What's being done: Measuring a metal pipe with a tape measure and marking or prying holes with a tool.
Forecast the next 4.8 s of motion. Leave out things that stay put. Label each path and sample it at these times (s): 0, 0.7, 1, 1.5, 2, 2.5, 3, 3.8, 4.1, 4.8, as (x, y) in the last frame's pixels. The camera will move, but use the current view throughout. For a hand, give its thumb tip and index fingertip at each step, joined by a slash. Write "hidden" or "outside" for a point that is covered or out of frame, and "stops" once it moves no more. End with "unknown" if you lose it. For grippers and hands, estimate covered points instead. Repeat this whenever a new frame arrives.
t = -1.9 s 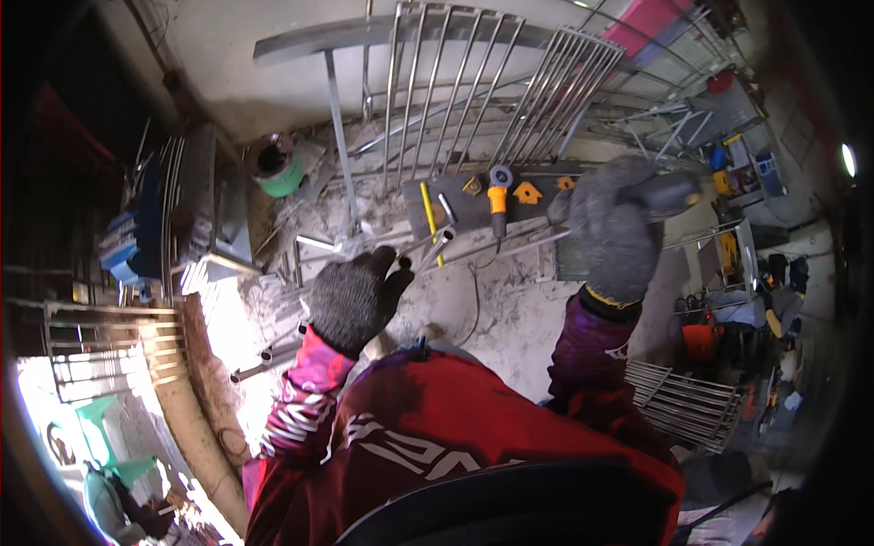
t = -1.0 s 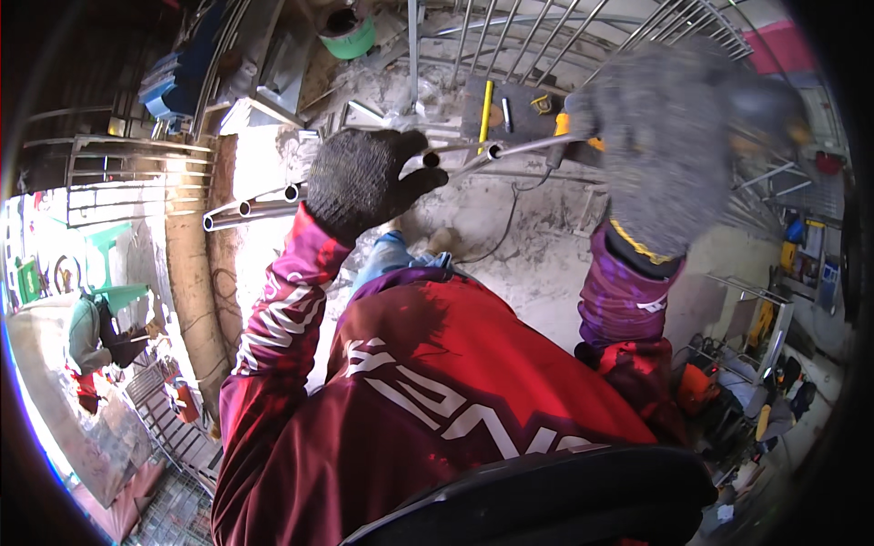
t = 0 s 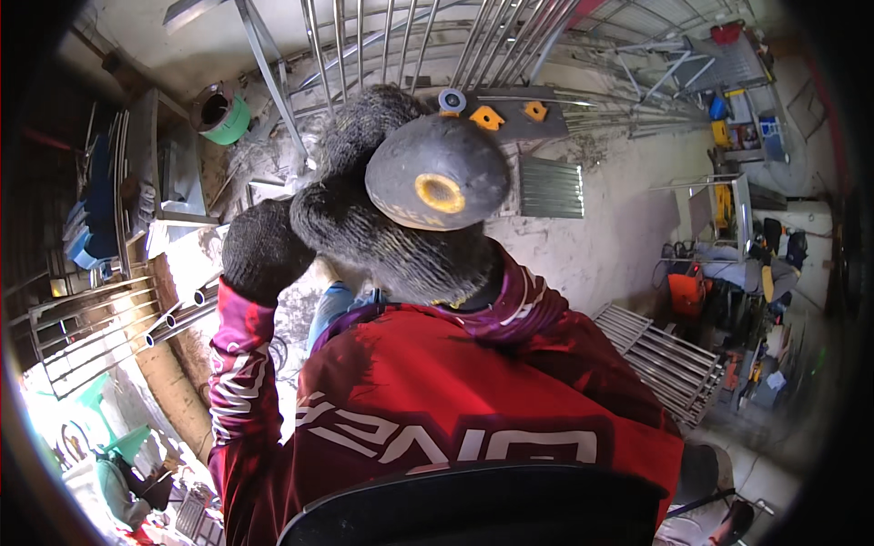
round file with gray and yellow handle: (417, 184) (391, 116) (305, 197) (338, 213) (300, 207) (339, 166) (210, 201) (427, 206) (372, 147) (482, 201)
steel tube frame: (273, 266) (272, 276) (264, 276) (271, 288) (280, 283) (275, 291) (281, 296) (290, 282) (285, 287) (277, 286)
left hand: (323, 228)/(315, 206) (334, 236)/(322, 228) (307, 230)/(303, 207) (270, 252)/(274, 220) (290, 248)/(289, 206) (287, 255)/(283, 205) (334, 255)/(334, 214) (343, 240)/(326, 239) (350, 249)/(334, 248) (351, 232)/(334, 235)
right hand: (293, 223)/(317, 173) (328, 141)/(330, 133) (267, 214)/(266, 197) (281, 225)/(298, 218) (239, 267)/(257, 246) (310, 218)/(300, 183) (204, 250)/(202, 179) (329, 237)/(339, 198) (312, 181)/(313, 140) (397, 209)/(396, 170)

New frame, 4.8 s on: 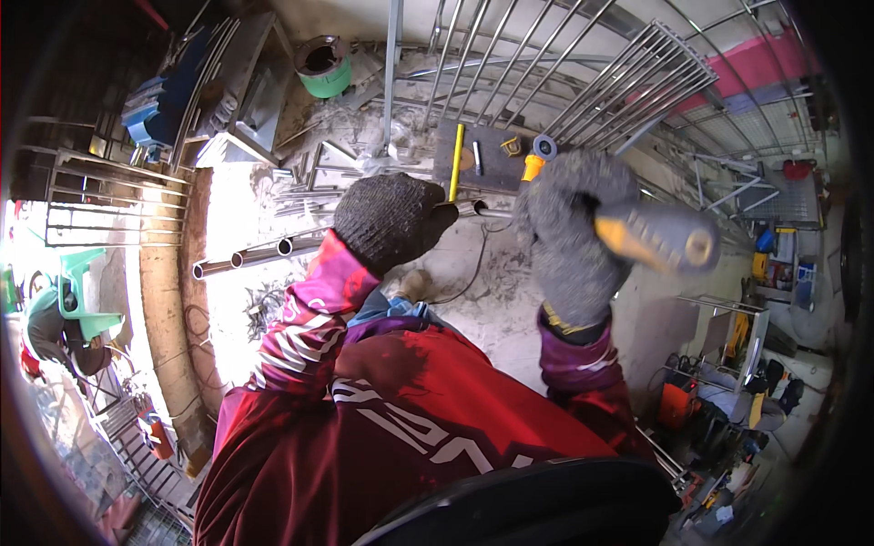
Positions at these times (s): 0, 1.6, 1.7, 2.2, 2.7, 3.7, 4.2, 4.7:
round file with gray and yellow handle: (608, 229) (546, 201) (619, 251) (587, 143) (539, 226) (616, 265) (601, 174) (706, 206)
left hand: (451, 215)/(430, 211) (448, 222)/(435, 213) (446, 221)/(430, 214) (449, 228)/(430, 219) (449, 223)/(430, 214) (447, 223)/(425, 211) (451, 226)/(432, 214) (435, 231)/(426, 185)
right hand: (536, 207)/(544, 174) (501, 199)/(502, 176) (542, 219)/(535, 191) (598, 133)/(558, 122) (531, 204)/(525, 180) (548, 232)/(543, 189) (642, 163)/(601, 137) (677, 204)/(656, 156)

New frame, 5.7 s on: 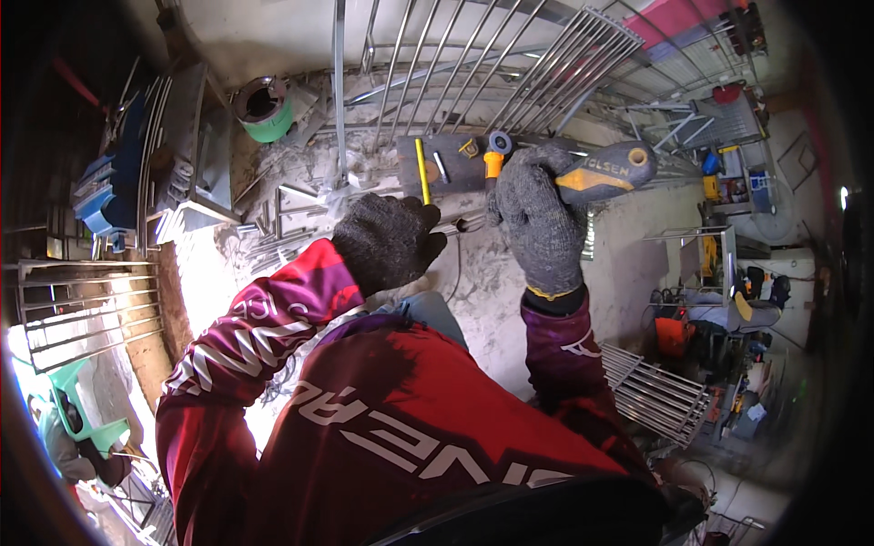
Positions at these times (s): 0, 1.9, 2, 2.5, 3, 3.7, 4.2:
round file with gray and yellow handle: (563, 183) (519, 189) (562, 235) (605, 240) (585, 156) (591, 196) (549, 156)
steel tube frame: (362, 259) (370, 259) (368, 256) (370, 253) (364, 244) (361, 243) (359, 234)
left hand: (434, 239)/(423, 222) (447, 244)/(464, 229) (446, 244)/(460, 230) (450, 240)/(451, 234) (445, 230)/(452, 223) (442, 226)/(451, 214) (440, 222)/(450, 210)
right hand: (528, 173)/(527, 168) (499, 197)/(495, 176) (492, 220)/(502, 200) (573, 216)/(562, 198) (529, 155)/(521, 148) (539, 170)/(541, 172) (526, 135)/(516, 144)

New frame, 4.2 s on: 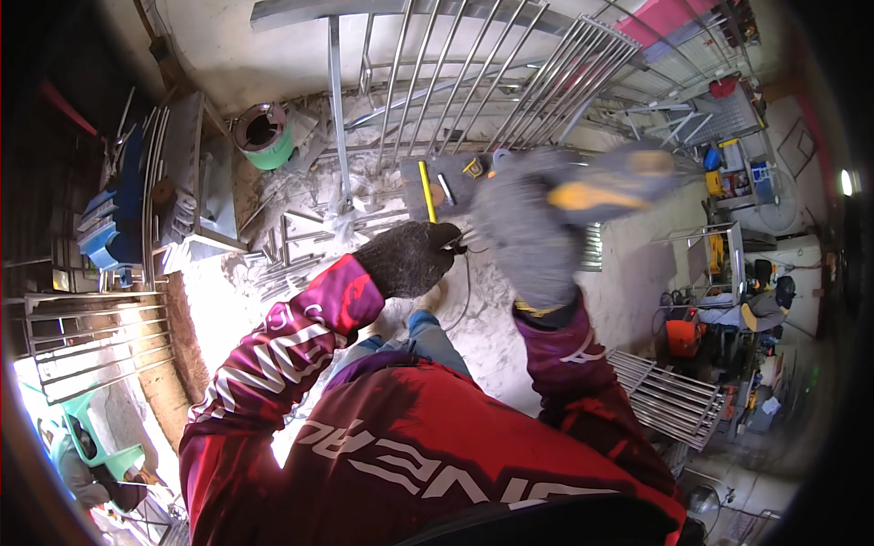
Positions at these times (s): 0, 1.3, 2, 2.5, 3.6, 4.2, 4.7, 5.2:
round file with gray and yellow handle: (560, 199) (550, 220) (619, 240) (613, 247) (473, 249) (542, 227) (552, 261) (535, 290)
steel tube frame: (371, 276) (371, 282) (370, 273) (354, 298) (357, 319) (359, 318) (356, 308) (359, 318)
left hand: (451, 260)/(460, 246) (454, 266)/(461, 252) (416, 274)/(418, 215) (369, 289)/(360, 270) (385, 296)/(376, 284) (382, 297)/(376, 285) (383, 284)/(374, 273) (390, 303)/(382, 292)
right hand: (537, 178)/(527, 188) (549, 212)/(535, 205) (598, 181)/(610, 181) (581, 192)/(558, 179) (473, 243)/(469, 245) (535, 213)/(509, 215) (549, 202)/(546, 206) (541, 247)/(527, 248)

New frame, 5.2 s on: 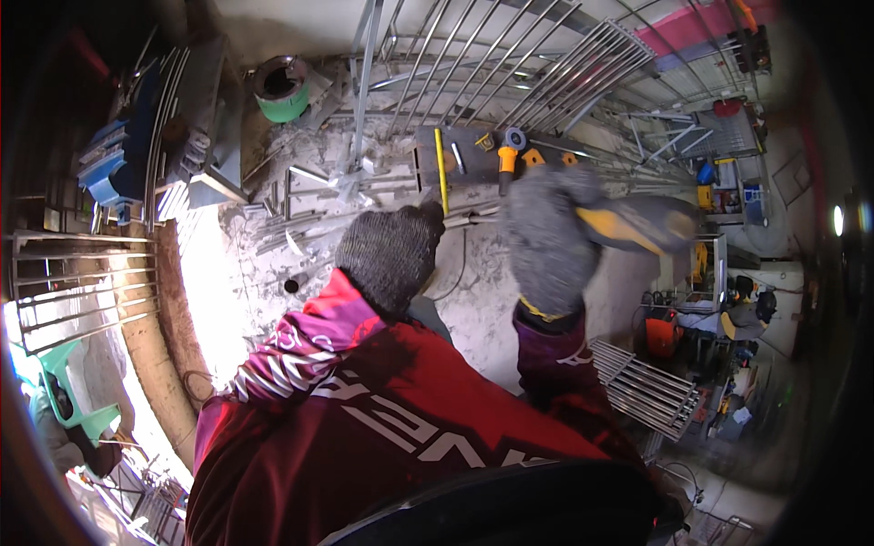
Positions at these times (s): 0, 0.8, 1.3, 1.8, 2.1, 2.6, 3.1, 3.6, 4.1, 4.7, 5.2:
round file with gray and yellow handle: (580, 220) (623, 186) (604, 209) (549, 182) (577, 210) (568, 208) (682, 212) (597, 173) (478, 162) (500, 132) (540, 209)
steel tube frame: (399, 246) (402, 244) (405, 246) (403, 246) (400, 248) (408, 254) (382, 224) (359, 221) (356, 231) (363, 248) (366, 239)
left hand: (434, 232)/(425, 221) (436, 234)/(428, 223) (435, 230)/(426, 220) (432, 232)/(425, 221) (435, 234)/(428, 223) (439, 245)/(430, 236) (386, 242)/(383, 189) (362, 215)/(365, 186) (372, 218)/(372, 199) (382, 231)/(371, 225) (382, 233)/(369, 218)
right hand: (588, 183)/(576, 184) (602, 171)/(590, 164) (590, 172)/(585, 170) (542, 171)/(537, 160) (588, 186)/(558, 158) (553, 189)/(552, 204) (704, 199)/(679, 191) (618, 153)/(588, 162) (473, 157)/(455, 149) (461, 128)/(435, 98) (493, 188)/(462, 140)

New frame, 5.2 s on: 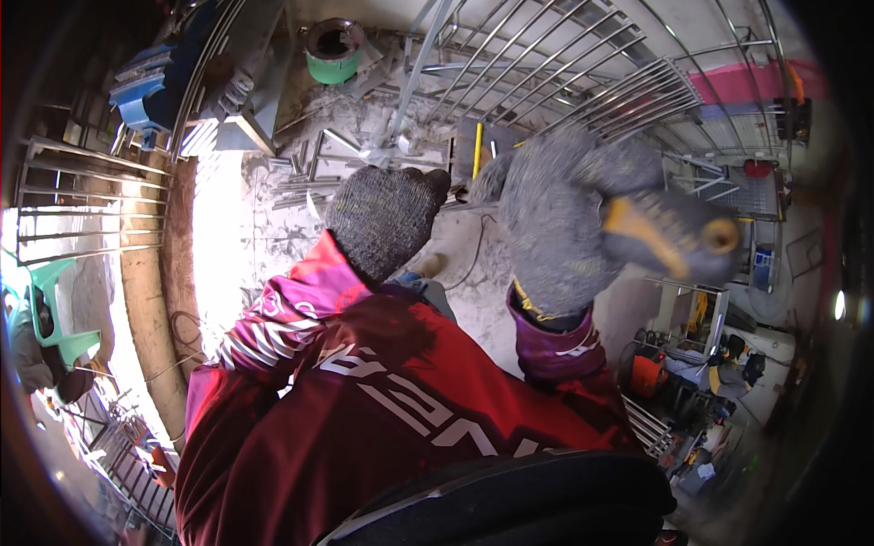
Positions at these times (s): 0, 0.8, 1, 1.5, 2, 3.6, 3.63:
round file with gray and yellow handle: (608, 222) (609, 224) (526, 161) (556, 178) (671, 225) (452, 231) (452, 231)
steel tube frame: (410, 216) (406, 210) (406, 209) (410, 222) (413, 215) (439, 193) (439, 193)
left hand: (428, 213)/(418, 196) (427, 195)/(424, 183) (429, 197)/(427, 185) (420, 216)/(429, 200) (421, 207)/(428, 192) (395, 171)/(406, 162) (393, 171)/(405, 162)
right hand: (570, 193)/(553, 142) (620, 210)/(562, 155) (484, 152)/(485, 153) (532, 169)/(528, 138) (595, 169)/(592, 192) (414, 221)/(449, 162) (412, 220)/(444, 163)

